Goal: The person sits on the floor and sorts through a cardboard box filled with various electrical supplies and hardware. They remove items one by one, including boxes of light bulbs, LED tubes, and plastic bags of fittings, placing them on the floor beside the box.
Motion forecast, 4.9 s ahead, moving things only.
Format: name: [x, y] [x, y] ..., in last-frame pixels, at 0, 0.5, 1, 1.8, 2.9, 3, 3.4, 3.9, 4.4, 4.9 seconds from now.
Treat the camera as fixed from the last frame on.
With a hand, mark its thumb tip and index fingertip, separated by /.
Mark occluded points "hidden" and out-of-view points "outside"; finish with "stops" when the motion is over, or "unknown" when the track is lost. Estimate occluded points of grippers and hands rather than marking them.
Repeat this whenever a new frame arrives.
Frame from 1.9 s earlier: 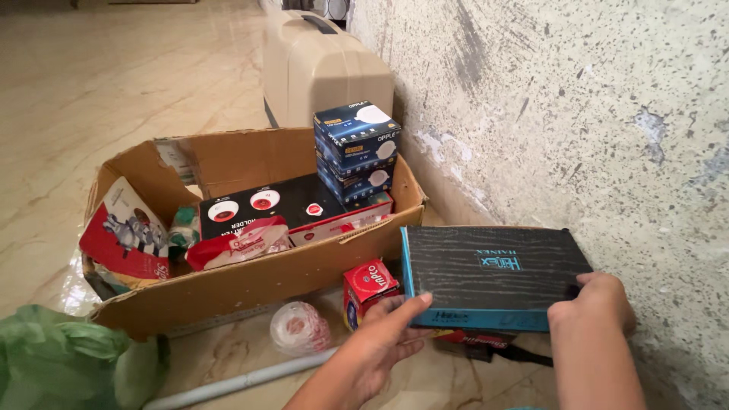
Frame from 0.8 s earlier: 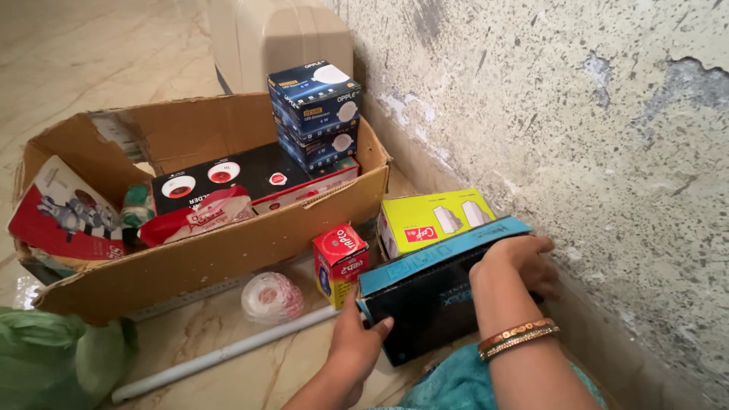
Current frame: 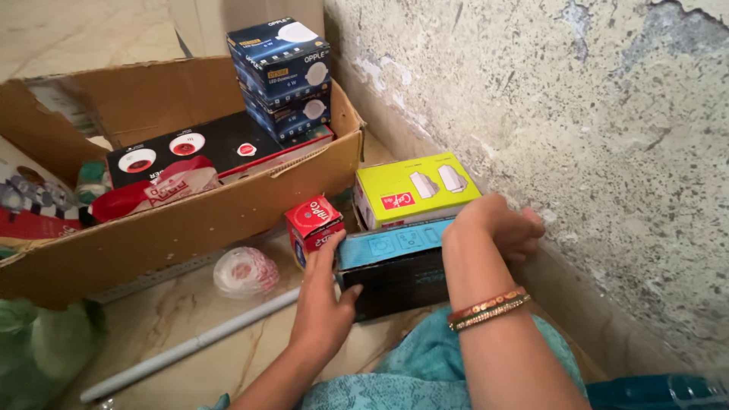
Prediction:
black and blue flat box: [416, 264] [435, 273] [462, 282] hidden hidden hidden hidden hidden hidden hidden
red and white ACCO bag of clips: [162, 191] [162, 191] [162, 191] [162, 191] [158, 203] [161, 202] [120, 171] [233, 171] [306, 109] [492, 123]
left hand: [358, 289]/[341, 232] [374, 308]/[377, 242] [404, 308]/[377, 216] [112, 189]/[85, 155] [98, 209]/[107, 191] [91, 212]/[108, 194] [9, 159]/[19, 137] outside [168, 166]/[90, 84] [384, 235]/[381, 181]
right hand: [502, 213]/[525, 216] [480, 180]/[496, 171] [407, 176]/[411, 163] [241, 208]/[236, 160] [240, 194]/[241, 186] [239, 195]/[240, 185] [231, 200]/[233, 169] [212, 214]/[230, 161] [254, 140]/[276, 114] [461, 138]/[488, 132]

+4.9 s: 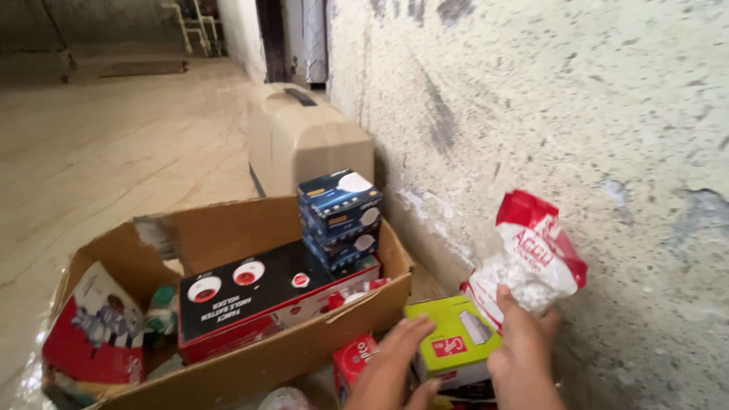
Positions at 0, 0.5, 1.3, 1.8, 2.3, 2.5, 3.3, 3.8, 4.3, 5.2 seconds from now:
red and white ACCO bag of clips: [526, 262] [535, 291] [524, 297] stops
blue Opple downlight box: [339, 203] [339, 203] [339, 203] [339, 206] [339, 223] [342, 230] [284, 331] [283, 404] outside outside
left hand: [428, 387]/[424, 329] [471, 354]/[488, 310] [334, 258]/[290, 228] [326, 260]/[309, 221] [323, 239]/[312, 250] [316, 241]/[308, 264] [237, 355]/[224, 334] [243, 395]/[243, 367] outside outside
right hand: [499, 286]/[524, 280] [533, 309]/[553, 287] [344, 286]/[362, 237] [352, 246]/[392, 195] [364, 220]/[377, 216] [362, 237]/[378, 226] [316, 354]/[320, 321] outside/[306, 349] outside outside

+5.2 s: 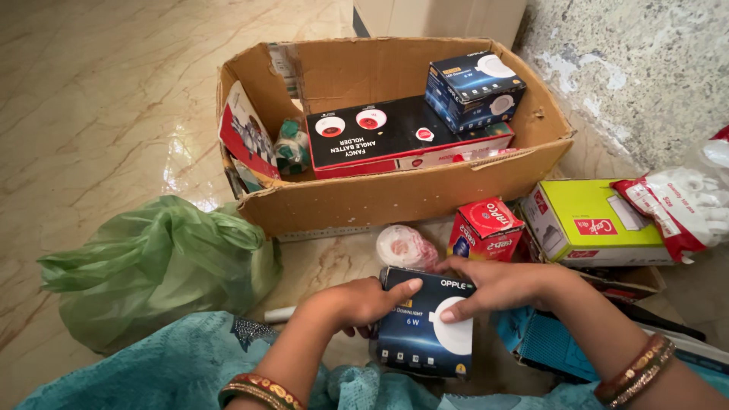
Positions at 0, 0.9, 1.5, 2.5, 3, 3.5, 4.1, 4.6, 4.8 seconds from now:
blue Opple downlight box: [426, 322] [467, 264] stops
blue Opple downlight box: [475, 91] [475, 91] [482, 84] [467, 91] [463, 106] [462, 85] [510, 111] [455, 238] [446, 260]
left hand: [417, 282]/[384, 314] [466, 142]/[470, 120] [459, 129]/[426, 101] [452, 97]/[424, 103] [431, 118]/[413, 128] [438, 94]/[420, 111] [463, 119]/[426, 107] [415, 218]/[392, 212] [406, 220]/[390, 225]
right hand: [444, 319]/[438, 277] [515, 137]/[516, 124] [527, 124]/[539, 87] [507, 111]/[507, 109] [490, 114]/[502, 121] [489, 90]/[496, 97] [550, 146]/[544, 109] [481, 208]/[486, 187] [463, 220]/[473, 212]

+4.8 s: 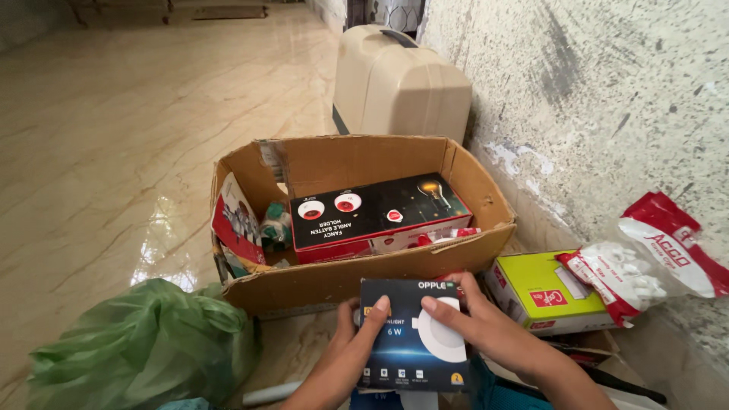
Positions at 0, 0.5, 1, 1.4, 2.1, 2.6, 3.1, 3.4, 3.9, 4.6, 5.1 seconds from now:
blue Opple downlight box: [413, 335] [410, 360] [417, 336] stops
left hand: [379, 299]/[368, 301] [389, 330]/[356, 343] [360, 285]/[361, 303] [356, 216]/[351, 207] [318, 217]/[300, 232] [309, 231]/[315, 233] [306, 233]/[308, 239] [306, 232]/[310, 236] [316, 240]/[301, 247] [322, 249]/[293, 252] [319, 240]/[288, 231]
right hand: [426, 297]/[438, 286] [417, 321]/[432, 310] [434, 286]/[440, 285] [438, 265]/[435, 236] [427, 211]/[435, 198] [445, 196]/[444, 215] [440, 200]/[451, 219] [443, 197]/[447, 217] [430, 227]/[461, 206] [445, 280]/[443, 236] [438, 263]/[445, 232]

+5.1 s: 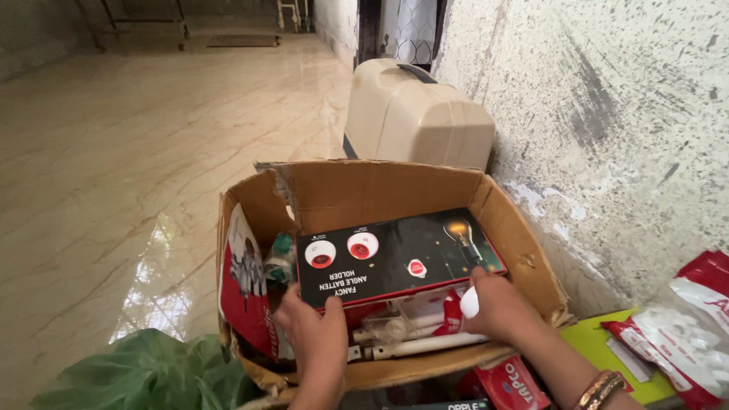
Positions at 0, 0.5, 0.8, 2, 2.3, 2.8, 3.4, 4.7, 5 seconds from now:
white round bulb holder: [474, 303] [472, 283] [534, 310] [605, 353] stops
small clear plastic packet: [387, 328] [387, 328] [387, 328] [387, 328] [387, 328] [387, 328] [394, 328] [521, 278] outside
left hand: [333, 301]/[295, 287] [325, 282]/[318, 267] [472, 333]/[475, 288] [534, 278]/[537, 258] [425, 294]/[423, 295] [411, 366]/[388, 325] [387, 333]/[372, 324] [460, 302]/[479, 269] [656, 366]/[686, 321]
right hand: [468, 328]/[473, 290] [456, 297]/[478, 262] [520, 339]/[558, 265] [622, 307]/[624, 291] [476, 298]/[470, 291] [467, 345]/[441, 322] [452, 358]/[414, 311] [485, 278]/[482, 251] [682, 307]/[667, 283]

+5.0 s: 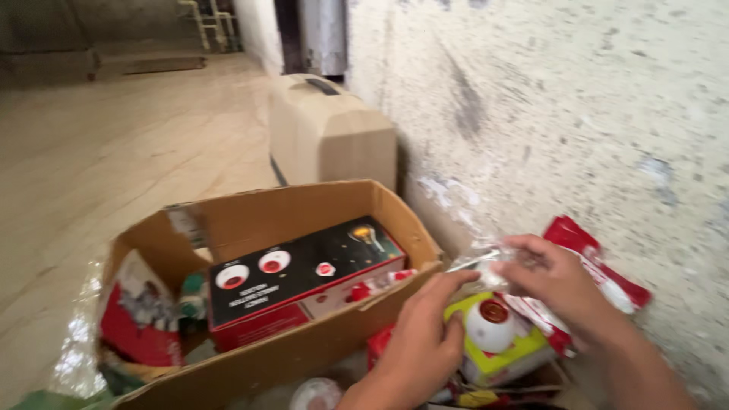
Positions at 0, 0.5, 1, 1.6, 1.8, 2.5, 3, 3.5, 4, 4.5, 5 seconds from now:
small clear plastic packet: [484, 265] [535, 353] [503, 391] stops
small red and white plastic packet: [378, 285] [378, 285] [378, 285] [378, 285] [378, 285] [357, 292] [351, 291] [363, 292] [336, 301] [304, 296] [312, 263]
left hand: [456, 318]/[475, 277] [519, 345]/[535, 332] [429, 287]/[440, 283] [295, 292]/[300, 285] [314, 334]/[310, 310] [292, 350]/[290, 319] [297, 346]/[300, 319] [301, 342]/[302, 319] [307, 334]/[300, 314] [305, 313]/[301, 277] [299, 281]/[304, 247]
right hand: [499, 266]/[496, 248] [533, 321]/[532, 325] [451, 279]/[443, 271] [323, 254]/[321, 248] [351, 299]/[349, 290] [376, 301]/[365, 273] [370, 320]/[349, 285] [376, 312]/[376, 286] [367, 293]/[362, 290] [336, 290]/[333, 288] [346, 266]/[352, 241]

